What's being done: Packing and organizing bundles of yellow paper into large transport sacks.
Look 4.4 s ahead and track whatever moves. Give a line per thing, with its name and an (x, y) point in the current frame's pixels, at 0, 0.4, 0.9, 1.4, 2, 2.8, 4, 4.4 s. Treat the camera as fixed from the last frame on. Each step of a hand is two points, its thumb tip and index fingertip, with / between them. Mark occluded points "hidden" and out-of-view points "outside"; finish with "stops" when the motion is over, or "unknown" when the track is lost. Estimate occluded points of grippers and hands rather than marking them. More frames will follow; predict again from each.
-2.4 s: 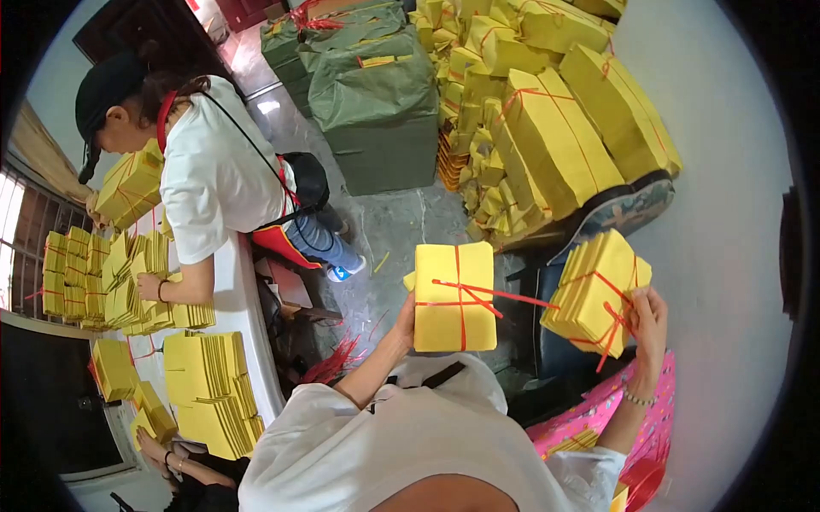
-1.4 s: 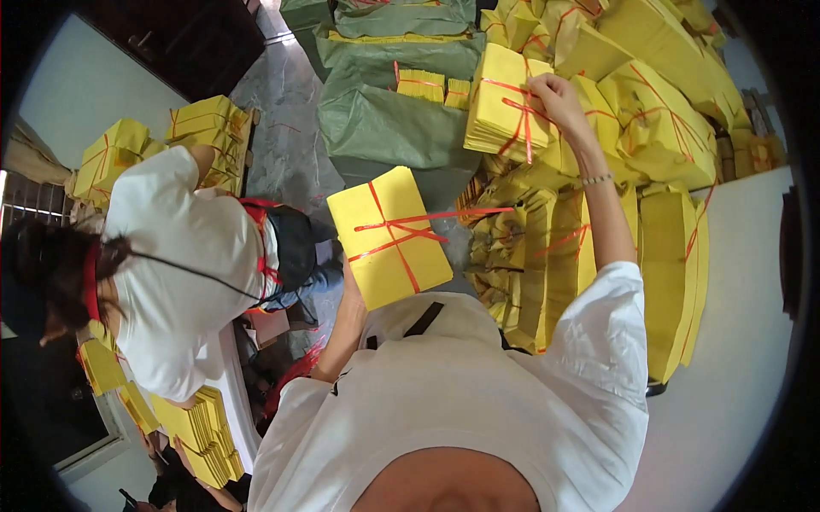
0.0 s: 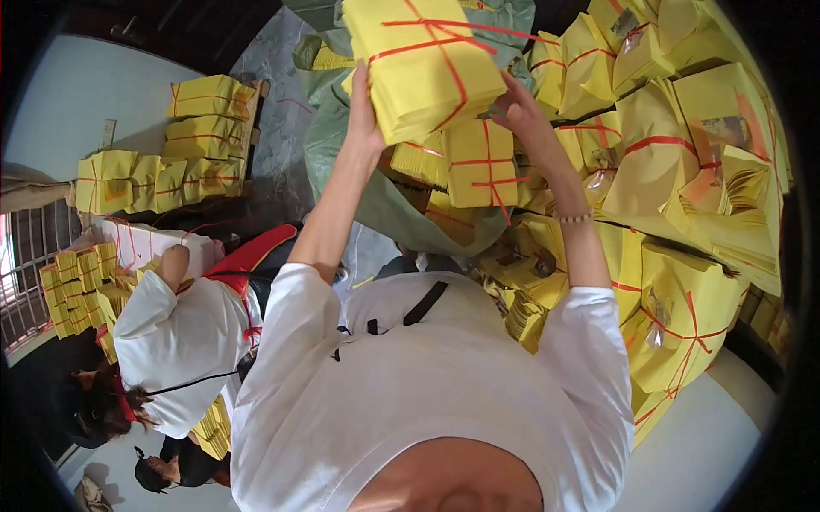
yellow paper bundle with long red ribbon tail: (423, 58) (469, 33) (478, 31) (407, 68) (427, 99) (419, 116) (356, 176) (344, 155)
yellow paper bundle tied with red ribbon: (359, 87) (396, 48) (409, 48) (433, 57) stops
large green woven sack: (397, 192) (397, 192) (397, 192) (397, 192) (397, 192) (397, 192) (383, 200) (374, 191)
left hand: (358, 60)/(396, 55) (411, 19)/(450, 26) (432, 12)/(449, 30) (357, 84)/(386, 75) (372, 151)/(382, 137) (361, 198)/(349, 188) (280, 194)/(290, 204) (277, 193)/(288, 200)
right hand: (501, 100)/(494, 80) (505, 47)/(496, 47) (513, 50)/(499, 54) (450, 111)/(476, 84) (486, 115)/(477, 107) (479, 130)/(478, 115) (367, 166)/(400, 140) (338, 140)/(387, 127)

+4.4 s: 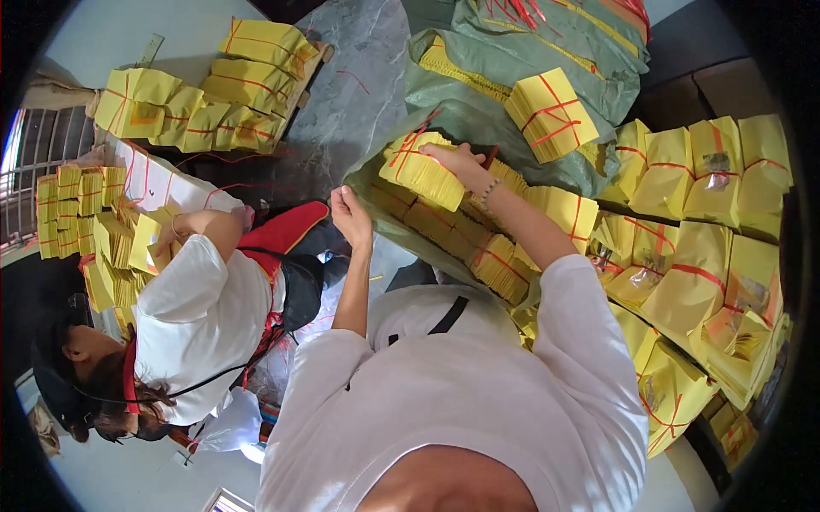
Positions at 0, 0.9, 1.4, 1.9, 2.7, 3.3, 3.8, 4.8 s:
yellow paper bundle tied with red ribbon: (564, 218) (564, 218) (564, 218) (552, 228) (476, 177) (471, 184) (460, 179) (511, 202)
yellow paper bundle with long red ribbon tail: (423, 169) (401, 148) stops
large green woven sack: (442, 215) (443, 212) (469, 223) stops
left hand: (344, 187)/(352, 197) (351, 187)/(359, 199) (431, 191)/(418, 171) (545, 245)/(515, 219) (460, 197)/(467, 192) (445, 177)/(472, 191) (430, 172)/(464, 193) (457, 165)/(443, 166)
right hand: (423, 151)/(467, 151) (397, 135)/(434, 136) (586, 201)/(585, 193) (562, 237)/(564, 228) (500, 182)/(498, 159) (471, 150)/(490, 170) (438, 140)/(464, 151) (573, 141)/(590, 135)

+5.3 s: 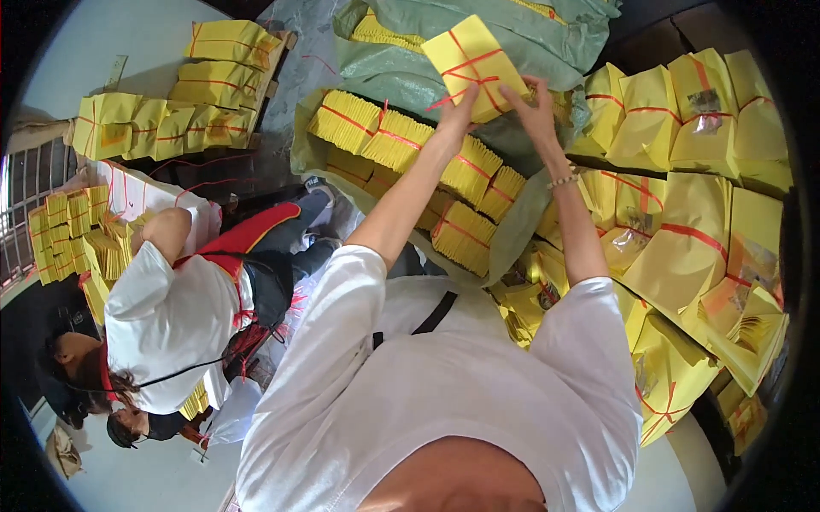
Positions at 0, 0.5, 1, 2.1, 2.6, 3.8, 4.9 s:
yellow paper bundle tied with red ribbon: (475, 69) (467, 69) (494, 88) (422, 220) (426, 214) (439, 216) (439, 216)
left hand: (478, 83)/(473, 86) (456, 90)/(459, 93) (395, 198)/(370, 166) (427, 195)/(409, 184) (424, 194)/(415, 190) (465, 158)/(455, 127) (573, 249)/(586, 240)
right hand: (505, 88)/(521, 80) (483, 97)/(514, 71) (531, 102)/(531, 95) (426, 211)/(448, 197) (438, 225)/(454, 198) (473, 250)/(490, 230) (523, 382)/(530, 382)

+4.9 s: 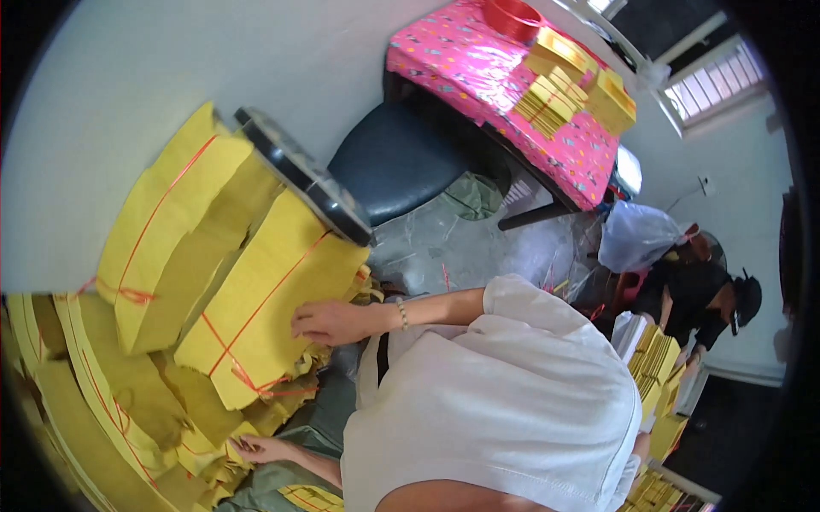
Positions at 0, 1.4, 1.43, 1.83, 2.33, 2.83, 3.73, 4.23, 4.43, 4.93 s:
yellow paper bundle tied with red ribbon: (539, 111) (563, 89) (563, 90) (551, 98) (532, 99) (500, 127) outside outside outside outside
yellow paper bundle tied with red ribbon: (561, 93) (560, 87) (560, 87) (556, 90) (560, 101) (486, 33) (402, 423) (303, 502) (286, 504) (292, 487)
left hand: (241, 442)/(229, 443) (542, 100)/(538, 95) (542, 101)/(538, 96) (538, 110)/(536, 103) (517, 122)/(517, 108) (446, 164)/(437, 161) (479, 494)/(481, 496) outside outside outside
right hand: (309, 341)/(299, 341) (558, 95)/(564, 100) (558, 95)/(564, 101) (557, 97)/(561, 105) (568, 93)/(571, 96) (510, 12)/(512, 20) (317, 360)/(332, 332) (258, 483)/(256, 470) (262, 496)/(256, 480) (279, 485)/(273, 473)

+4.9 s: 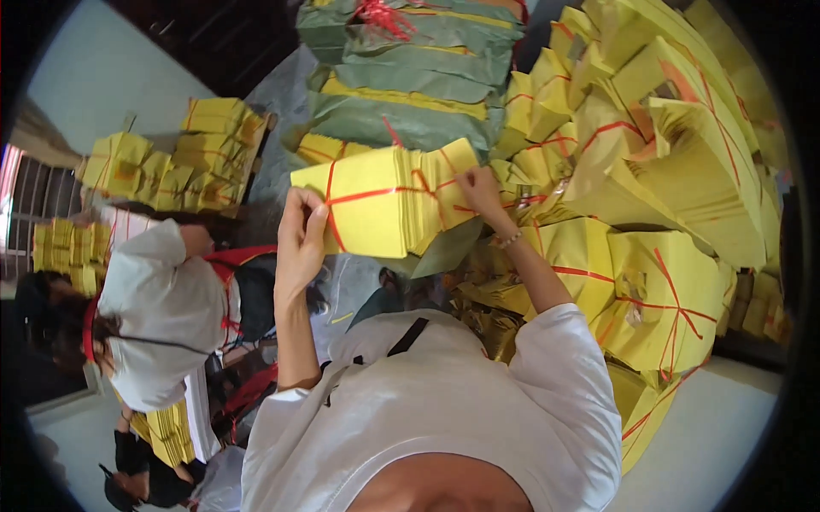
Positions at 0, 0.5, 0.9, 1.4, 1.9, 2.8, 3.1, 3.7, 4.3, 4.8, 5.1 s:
yellow paper bundle tied with red ribbon: (359, 201) (397, 209) (407, 209) (419, 222) (384, 196) (345, 207) (338, 206) (343, 212) (330, 221) stops
large green woven sack: (416, 237) (416, 237) (416, 237) (416, 237) (368, 204) (365, 196) (365, 201) (367, 207) (364, 215) (366, 221) (364, 223)
left hand: (323, 207)/(319, 210) (353, 190)/(347, 195) (381, 193)/(376, 189) (347, 170)/(331, 165) (317, 217)/(296, 207) (285, 209)/(286, 216) (286, 212)/(286, 219) (289, 211)/(290, 218) (290, 212)/(290, 205) (272, 171)/(280, 178) (297, 169)/(304, 179)
right hand: (458, 176)/(468, 182) (451, 194)/(436, 183) (458, 210)/(471, 197) (451, 222)/(464, 198) (404, 189)/(432, 182) (329, 196)/(389, 187) (317, 198)/(378, 188) (330, 208)/(376, 202) (322, 213)/(354, 215) (336, 204)/(362, 208) (322, 201)/(338, 199)

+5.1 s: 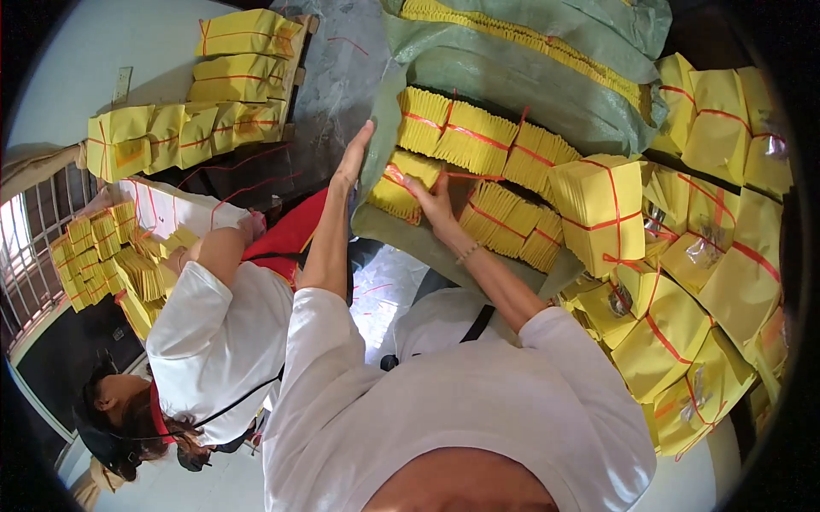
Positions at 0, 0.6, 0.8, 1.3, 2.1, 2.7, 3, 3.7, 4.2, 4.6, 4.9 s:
yellow paper bundle tied with red ribbon: (497, 218) (497, 218) (497, 218) (509, 210) (514, 215) (503, 227) stops
yellow paper bundle tied with red ribbon: (405, 184) (402, 183) (406, 181) (390, 173) (392, 171) (401, 174) stops
yellow paper bundle tied with red ribbon: (598, 212) (598, 212) (598, 212) (598, 212) (598, 212) (598, 212) (598, 212) (598, 212) (593, 198) (592, 203) (575, 176)
large green woven sack: (461, 198) (466, 202) (475, 199) (475, 199) (475, 199) (460, 199) (463, 197) (482, 201) stops
left hand: (368, 122)/(375, 126) (372, 129)/(364, 122) (384, 149)/(377, 136) (427, 205)/(429, 184) (434, 209)/(438, 193) (353, 208)/(344, 195) (362, 204)/(360, 191) (457, 198)/(432, 172) (592, 207)/(553, 177) (582, 208)/(555, 177) (507, 181)/(509, 183)
right hand: (409, 175)/(428, 162) (403, 175)/(421, 158) (412, 196)/(430, 171) (454, 228)/(462, 220) (455, 221)/(464, 212) (434, 180)/(435, 183) (444, 160)/(419, 167) (500, 214)/(485, 202) (629, 219)/(623, 203) (621, 233)/(617, 205) (623, 207)/(601, 189)

